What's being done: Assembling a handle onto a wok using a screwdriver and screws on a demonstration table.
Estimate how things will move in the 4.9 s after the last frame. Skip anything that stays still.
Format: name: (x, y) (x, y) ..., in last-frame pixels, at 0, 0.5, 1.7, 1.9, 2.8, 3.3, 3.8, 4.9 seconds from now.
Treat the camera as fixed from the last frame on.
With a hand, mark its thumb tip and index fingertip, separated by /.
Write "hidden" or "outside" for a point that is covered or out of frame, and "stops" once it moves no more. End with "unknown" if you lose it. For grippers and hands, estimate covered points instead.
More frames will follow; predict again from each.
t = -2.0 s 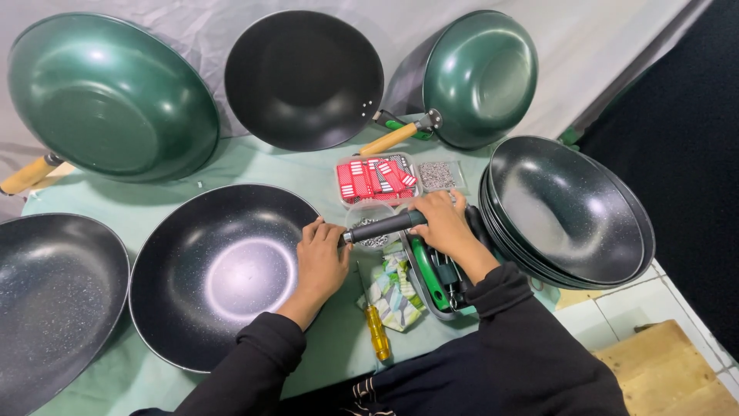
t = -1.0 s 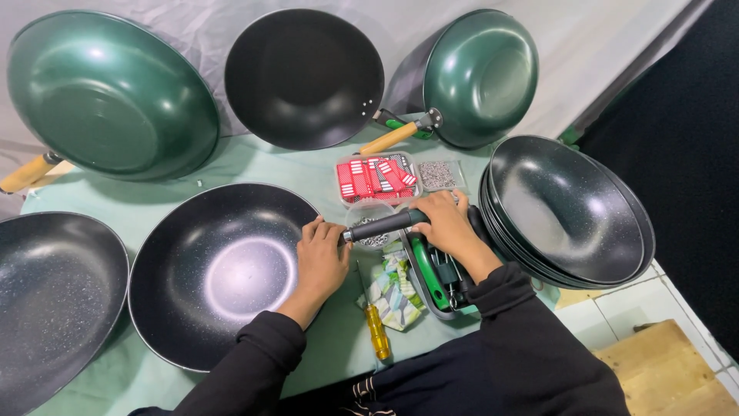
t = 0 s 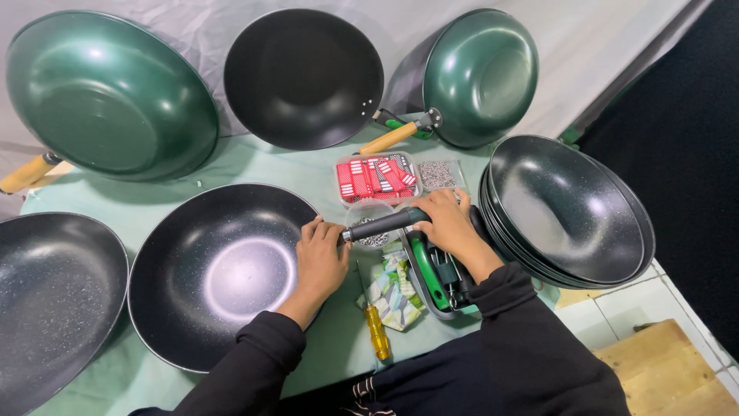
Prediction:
right hand: (415, 227)/(412, 208) (416, 230)/(412, 205) (415, 227)/(412, 206) (414, 226)/(411, 205) (413, 229)/(411, 204) (429, 222)/(421, 190) (430, 207)/(438, 193) (433, 204)/(430, 197)

